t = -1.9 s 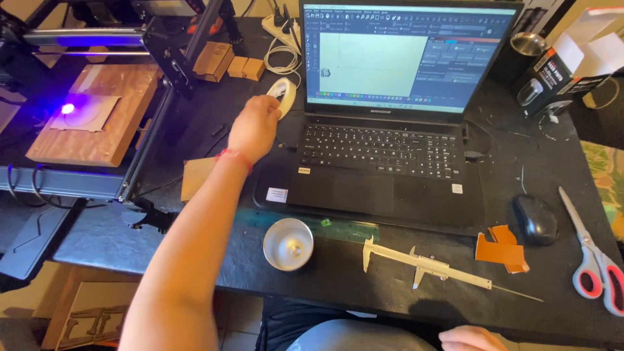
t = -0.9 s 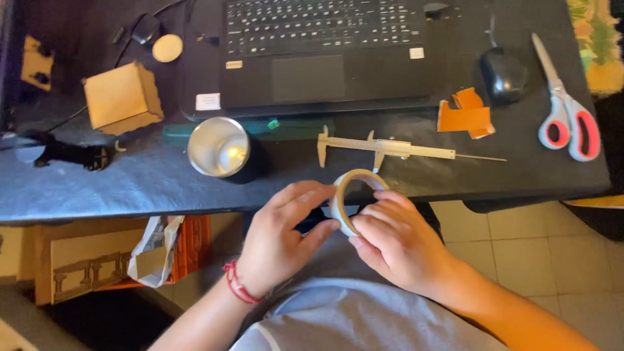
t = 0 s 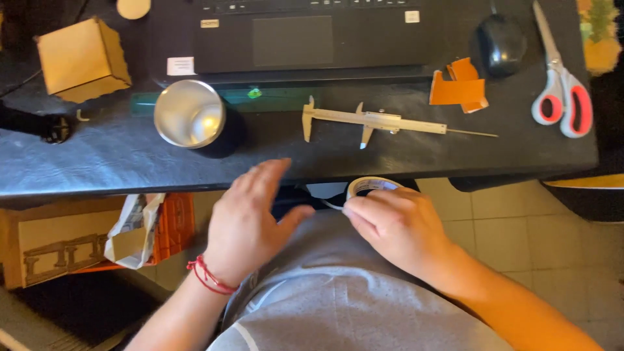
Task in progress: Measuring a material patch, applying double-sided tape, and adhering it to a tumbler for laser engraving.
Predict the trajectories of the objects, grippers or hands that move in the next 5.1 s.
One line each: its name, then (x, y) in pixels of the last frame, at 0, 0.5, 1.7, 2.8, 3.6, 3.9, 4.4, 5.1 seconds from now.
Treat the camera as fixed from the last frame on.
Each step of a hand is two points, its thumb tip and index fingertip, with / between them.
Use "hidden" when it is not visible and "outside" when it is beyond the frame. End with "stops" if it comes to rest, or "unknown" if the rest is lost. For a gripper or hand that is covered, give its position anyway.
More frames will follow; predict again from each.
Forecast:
white tape roll: (374, 193) (407, 200) (520, 145) stops
black steel-rimmed tumbler: (198, 119) (198, 119) (198, 119) (313, 226) (336, 220) (338, 216) (332, 190) (314, 138)
strip of white tape: (332, 205) hidden (374, 182) (425, 140) (432, 126) (448, 116) (490, 99) outside
left hand: (307, 209)/(289, 167) (366, 224)/(345, 227) (356, 205)/(340, 145) (283, 231)/(324, 182) (345, 276)/(320, 174) (333, 272)/(323, 175) (316, 245)/(288, 154) (262, 244)/(219, 65)
right hand: (351, 207)/(347, 211) (380, 212)/(393, 219) (380, 194)/(379, 185) (366, 235)/(406, 144) (365, 196)/(414, 138) (375, 183)/(431, 129) (391, 190)/(467, 118) (432, 187)/outside

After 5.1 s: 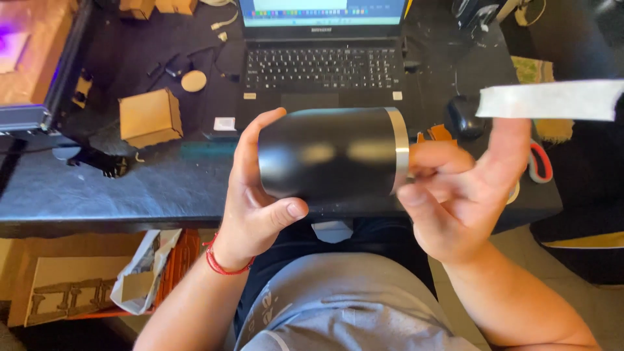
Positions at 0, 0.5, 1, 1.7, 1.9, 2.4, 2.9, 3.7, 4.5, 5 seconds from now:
black steel-rimmed tumbler: (333, 153) (333, 155) (346, 151) (342, 143) (343, 143) (345, 139) (344, 138) (347, 200) (333, 246) (334, 247)
strip of white tape: (549, 101) (527, 60) (571, 34) outside outside outside outside (432, 93) (455, 97) (461, 101)
orange-brown leather scrap: hidden hidden hidden hidden hidden hidden hidden hidden (431, 149) (451, 116)
left hand: (304, 205)/(280, 112) (298, 214)/(276, 106) (315, 204)/(280, 99) (313, 191)/(268, 98) (314, 190)/(267, 99) (315, 186)/(270, 92) (315, 193)/(280, 89) (327, 248)/(340, 147) (327, 270)/(334, 214) (328, 273)/(333, 217)
right hand: (409, 189)/(509, 107) (388, 205)/(487, 60) (401, 202)/(523, 43) (406, 192)/(520, 5) (408, 192)/outside (406, 189)/outside (403, 187)/(515, 4) (393, 230)/(404, 107) (451, 154)/(460, 104) (469, 129)/(488, 95)

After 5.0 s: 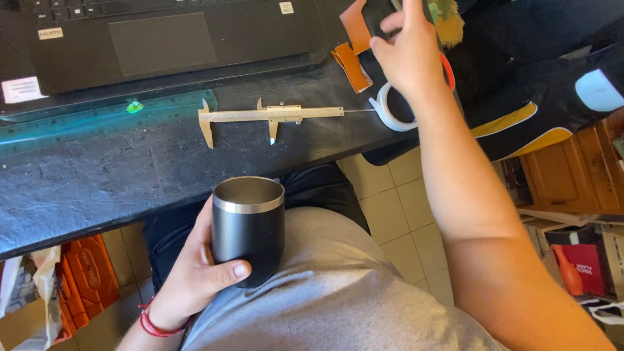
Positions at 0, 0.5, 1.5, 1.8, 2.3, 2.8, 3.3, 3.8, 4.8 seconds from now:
strip of white tape: (365, 3) (372, 8) (260, 129) (282, 129) (305, 132) (307, 188) (325, 176) (324, 171) (270, 220)
brown wavy leather patch: (350, 66) (348, 66) (222, 236) (226, 233) (232, 227) (238, 225) (239, 225) (246, 219) (230, 223)
orange-brown leather scrap: (356, 25) (350, 43) (350, 43) (350, 43) hidden hidden hidden hidden hidden
left hand: (246, 267)/(240, 188) (242, 268)/(237, 191) (224, 246)/(233, 189) (223, 238)/(234, 192) (211, 230)/(241, 194) (226, 217)/(248, 186) (220, 215)/(245, 188) (214, 214)/(241, 193) (202, 224)/(240, 190)
right hand: (378, 41)/outside (361, 84)/(375, 16) (261, 228)/(256, 137) (265, 223)/(279, 143) (273, 211)/(298, 145) (278, 212)/(283, 202) (282, 218)/(285, 204) (293, 214)/(302, 191) (275, 217)/(295, 222)

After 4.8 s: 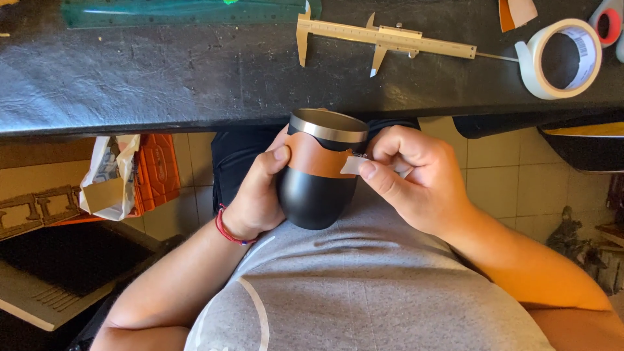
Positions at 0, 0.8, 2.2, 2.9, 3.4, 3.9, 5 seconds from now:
black steel-rimmed tumbler: (321, 170) (323, 172) (329, 179) (334, 176) (331, 178) (332, 179) (330, 169)
strip of white tape: (355, 166) (359, 170) (376, 132) (389, 90) (400, 151) (346, 209) (349, 196)
brown wavy leather patch: (320, 157) (323, 160) (334, 174) (343, 169) (340, 168) (343, 172) (335, 156)
left hand: (285, 149)/(329, 123) (292, 153)/(333, 127) (317, 152)/(326, 132) (344, 194)/(338, 141) (344, 193)/(333, 145) (336, 181)/(333, 147) (332, 171)/(322, 145)
right hand: (363, 165)/(382, 177) (359, 164)/(393, 178) (349, 211)/(372, 148) (361, 190)/(382, 104) (406, 164)/(413, 145) (362, 203)/(375, 209) (375, 214)/(352, 213)

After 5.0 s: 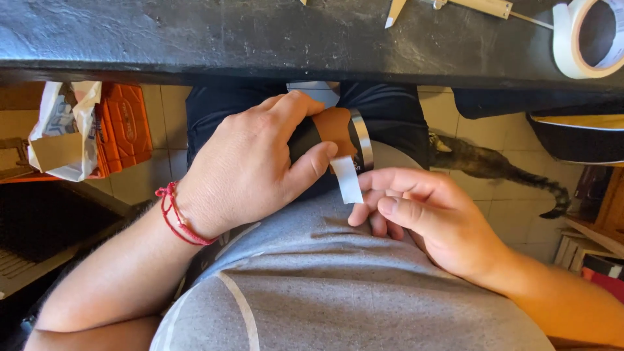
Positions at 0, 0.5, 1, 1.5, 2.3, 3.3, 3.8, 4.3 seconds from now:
strip of white tape: (346, 179) (353, 183) (350, 194) (347, 187) (349, 188) (345, 182) (346, 187) (347, 175)
left hand: (330, 149)/(319, 115) (345, 156)/(320, 116) (329, 140)/(331, 94) (328, 136)/(353, 105) (336, 145)/(351, 103) (335, 148)/(346, 101) (347, 155)/(349, 101) (344, 148)/(345, 92)
right hand: (377, 203)/(347, 198) (393, 205)/(354, 195) (409, 215)/(353, 208) (410, 217)/(354, 203) (414, 214)/(350, 200) (396, 207)/(348, 195) (400, 209)/(344, 197) (351, 182)/(353, 195)

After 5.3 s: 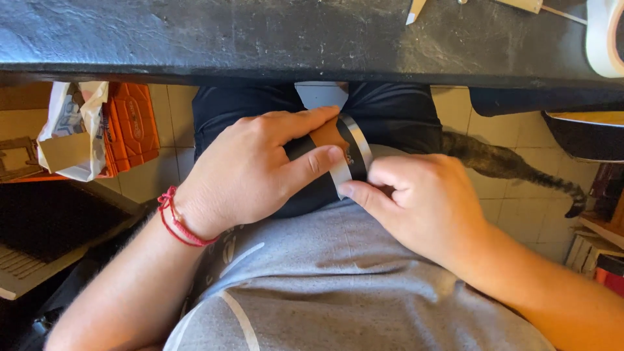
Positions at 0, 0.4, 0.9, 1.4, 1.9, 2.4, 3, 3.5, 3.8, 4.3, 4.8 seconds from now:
black steel-rimmed tumbler: (324, 164) (332, 170) (335, 171) (340, 169) (338, 168) (342, 181) (335, 199) (346, 201) (342, 198) (341, 177) (329, 167)
strip of white tape: (341, 178) (346, 192) (346, 187) (348, 181) (347, 183) (355, 207) hidden hidden hidden hidden (344, 202)
brown wavy leather patch: (329, 137) (341, 150) (345, 154) (347, 154) (346, 153) (356, 178) (360, 216) (368, 236) (364, 236) (361, 205) (356, 166)
left hand: (335, 154)/(333, 109) (349, 175)/(350, 117) (363, 202)/(351, 120) (347, 206)/(356, 121) (347, 204)/(355, 121) (363, 226)/(369, 127) (354, 237)/(364, 153) (366, 225)/(370, 167) (354, 214)/(370, 164) (351, 173)/(367, 131) (337, 120)/(361, 116)
right hand: (345, 185)/(396, 202) (339, 211)/(368, 172) (339, 213)/(368, 197) (379, 235)/(344, 187) (398, 221)/(347, 193) (377, 190)/(364, 164) (369, 257)/(372, 242) (377, 226)/(394, 240) (375, 207)/(420, 229) (365, 173)/(405, 206) (367, 120)/(401, 158)

